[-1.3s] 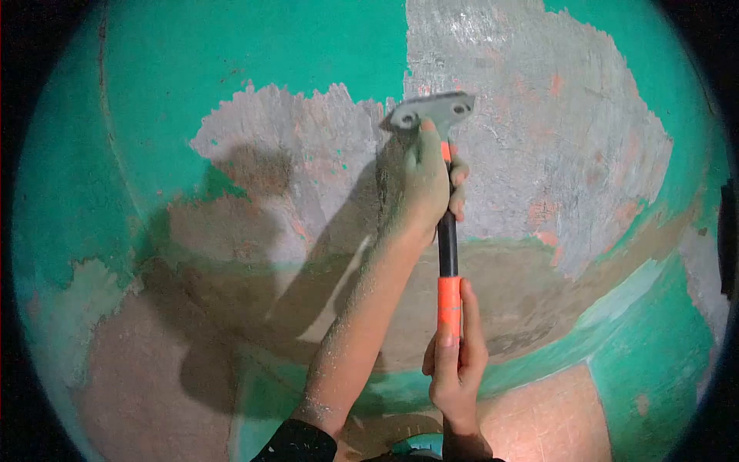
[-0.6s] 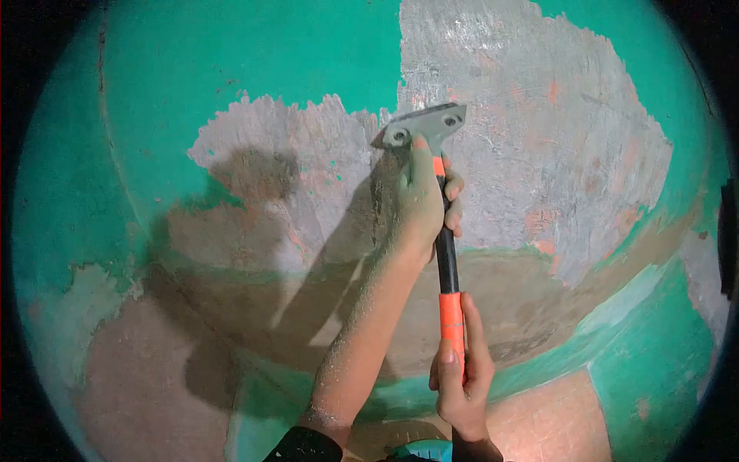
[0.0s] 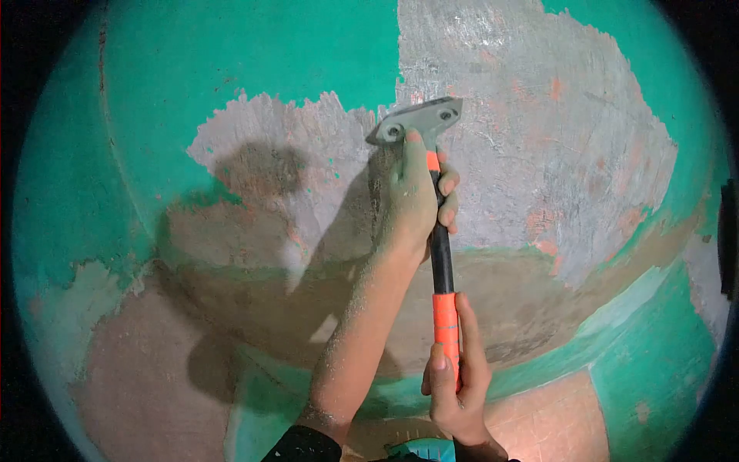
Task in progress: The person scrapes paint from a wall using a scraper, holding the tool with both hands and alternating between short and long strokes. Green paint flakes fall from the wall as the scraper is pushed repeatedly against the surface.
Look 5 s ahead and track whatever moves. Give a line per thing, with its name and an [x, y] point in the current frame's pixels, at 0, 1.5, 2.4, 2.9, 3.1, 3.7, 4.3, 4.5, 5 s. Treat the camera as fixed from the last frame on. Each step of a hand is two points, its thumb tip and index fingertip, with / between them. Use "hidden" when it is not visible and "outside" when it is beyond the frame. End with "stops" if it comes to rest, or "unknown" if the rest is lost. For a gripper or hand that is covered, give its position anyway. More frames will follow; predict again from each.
paint scraper with orange and black handle: [440, 243] [452, 218] [458, 212] [460, 223] [463, 207] [463, 202] [442, 200] stops
left hand: [416, 131]/[444, 160] [424, 100]/[456, 131] [429, 92]/[460, 123] [434, 105]/[464, 135] [431, 90]/[462, 118] [427, 83]/[460, 109] [412, 78]/[446, 112] [422, 80]/[451, 112] [425, 81]/[451, 108]
right hand: [439, 355]/[462, 302] [448, 340]/[475, 278] [457, 335]/[484, 274] [462, 342]/[485, 282] [468, 332]/[492, 272] [470, 334]/[495, 268] [438, 329]/[467, 260] [443, 338]/[471, 267] [440, 336]/[471, 260]

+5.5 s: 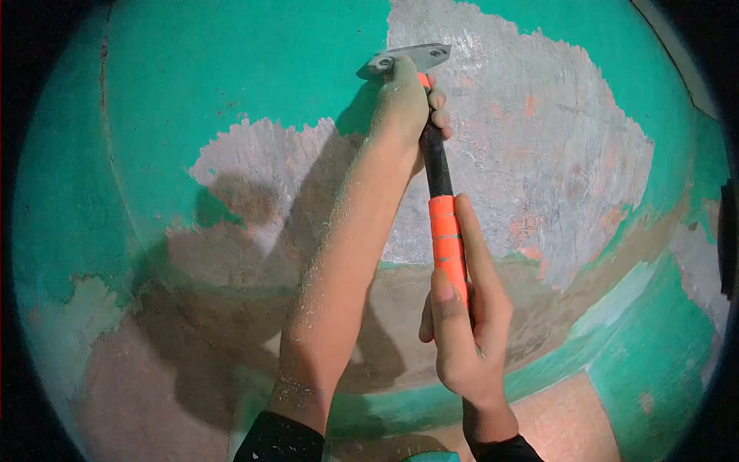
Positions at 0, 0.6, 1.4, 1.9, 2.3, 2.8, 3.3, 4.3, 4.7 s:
paint scraper with orange and black handle: [435, 162] [437, 153] [442, 148] [439, 110] [447, 109] [446, 92] [451, 96] [453, 68] [463, 80]
left hand: [408, 66]/[434, 89] [400, 60]/[429, 84] [410, 56]/[433, 73] [407, 24]/[430, 39] [416, 22]/[437, 40] [411, 14]/[433, 27] [416, 20]/[435, 30] [414, 2]/[435, 10] [423, 11]/[439, 20]
right hand: [445, 290]/[464, 222] [447, 288]/[466, 218] [465, 272]/[476, 198] [463, 238]/[471, 166] [473, 230]/[478, 160] [483, 209]/[484, 133] [494, 215]/[487, 133] [500, 174]/[492, 111] [510, 193]/[499, 123]

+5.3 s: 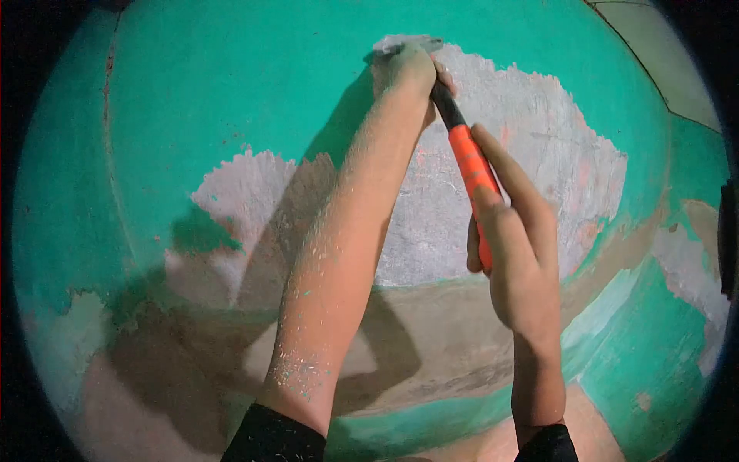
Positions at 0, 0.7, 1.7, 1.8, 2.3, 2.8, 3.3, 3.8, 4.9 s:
paint scraper with orange and black handle: [449, 111] [442, 179] [400, 289] [400, 286] [404, 285] [412, 270] [414, 274] [416, 258] [417, 258]
left hand: [419, 51]/[432, 58] [412, 87]/[434, 111] [378, 204]/[403, 231] [379, 203]/[403, 230] [382, 200]/[407, 227] [386, 184]/[411, 211] [393, 188]/[417, 214] [390, 171]/[415, 198] [392, 164]/[416, 190]
right hand: [491, 197]/[478, 146] [460, 273]/[467, 217] [415, 366]/[419, 332] [416, 364]/[421, 330] [422, 363]/[423, 330] [432, 354]/[434, 317] [428, 353]/[434, 317] [434, 341]/[438, 304] [435, 339]/[437, 301]

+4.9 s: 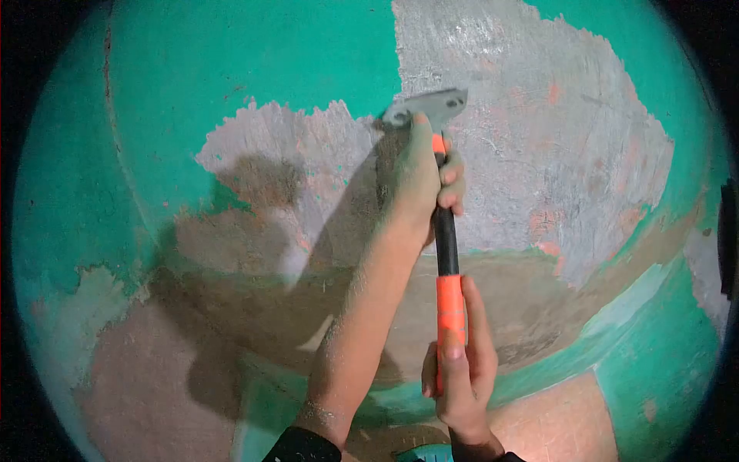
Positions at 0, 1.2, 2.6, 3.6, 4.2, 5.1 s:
paint scraper with orange and black handle: [445, 230] [436, 226] [440, 204] [449, 180] [445, 166] [445, 137]
left hand: [418, 111]/[448, 146] [416, 111]/[447, 145] [417, 88]/[449, 121] [411, 65]/[445, 97] [417, 57]/[444, 85] [406, 33]/[437, 64]
right hand: [456, 337]/[465, 284] [440, 338]/[458, 285] [445, 323]/[465, 261] [466, 313]/[478, 241] [460, 304]/[472, 231] [469, 278]/[480, 201]

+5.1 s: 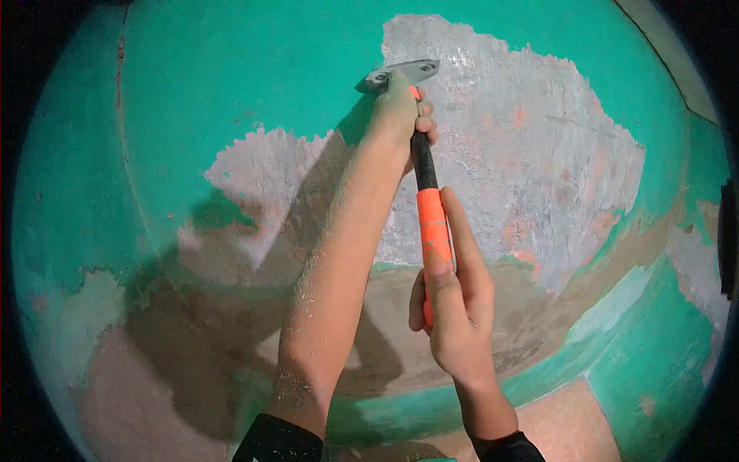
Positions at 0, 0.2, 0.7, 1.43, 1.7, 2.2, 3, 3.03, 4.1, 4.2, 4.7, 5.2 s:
paint scraper with orange and black handle: [423, 159] [423, 172] [426, 152] [422, 133] [421, 132] [427, 119] [431, 106] [431, 104] [432, 99] [436, 92] [441, 88] [445, 90]
left hand: [393, 74]/[417, 100] [394, 81]/[419, 107] [395, 70]/[419, 93] [398, 57]/[419, 77] [401, 47]/[418, 67] [397, 43]/[420, 61] [405, 39]/[420, 50] [406, 40]/[420, 52] [407, 31]/[423, 41] [409, 34]/[425, 44] [411, 21]/[427, 32] [417, 31]/[427, 35]
right hand: [441, 257]/[449, 205] [436, 271]/[445, 212] [453, 255]/[455, 195] [447, 228]/[448, 175] [443, 221]/[446, 166] [456, 211]/[453, 157] [463, 196]/[458, 141] [464, 197]/[459, 143] [468, 181]/[461, 131] [479, 170]/[465, 126] [478, 162]/[469, 121] [479, 168]/[469, 128]

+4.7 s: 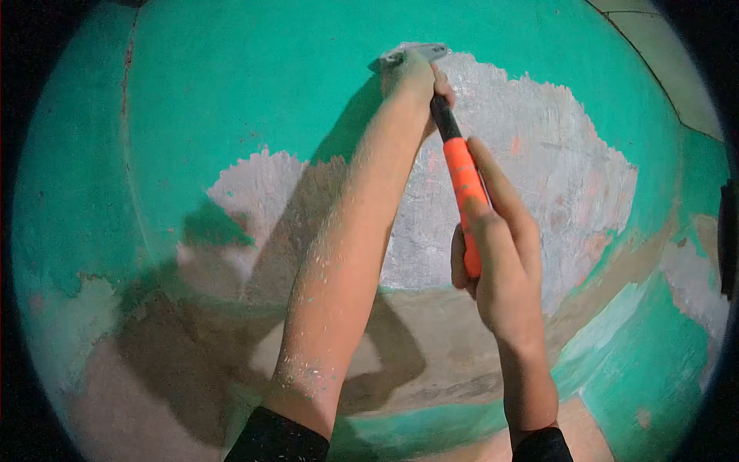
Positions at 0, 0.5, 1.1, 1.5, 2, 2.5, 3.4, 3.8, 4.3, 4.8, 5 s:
paint scraper with orange and black handle: [445, 121] [449, 123] [451, 120] [448, 105] [446, 125] [450, 135] [405, 290] [410, 289] [411, 279] stops
left hand: [417, 51]/[432, 63] [423, 60]/[432, 65] [426, 61]/[435, 69] [422, 47]/[429, 55] [420, 61]/[432, 71] [420, 64]/[435, 77] [388, 203]/[411, 229] [388, 204]/[413, 231] [386, 196]/[412, 223] stops
right hand: [479, 199]/[471, 157] [481, 205]/[471, 164] [489, 201]/[477, 160] [488, 178]/[476, 139] [482, 197]/[469, 157] [485, 220]/[476, 174] [406, 378]/[423, 337] [418, 378]/[430, 338] [421, 374]/[433, 331] [422, 379]/[425, 343] [417, 376]/[427, 333]

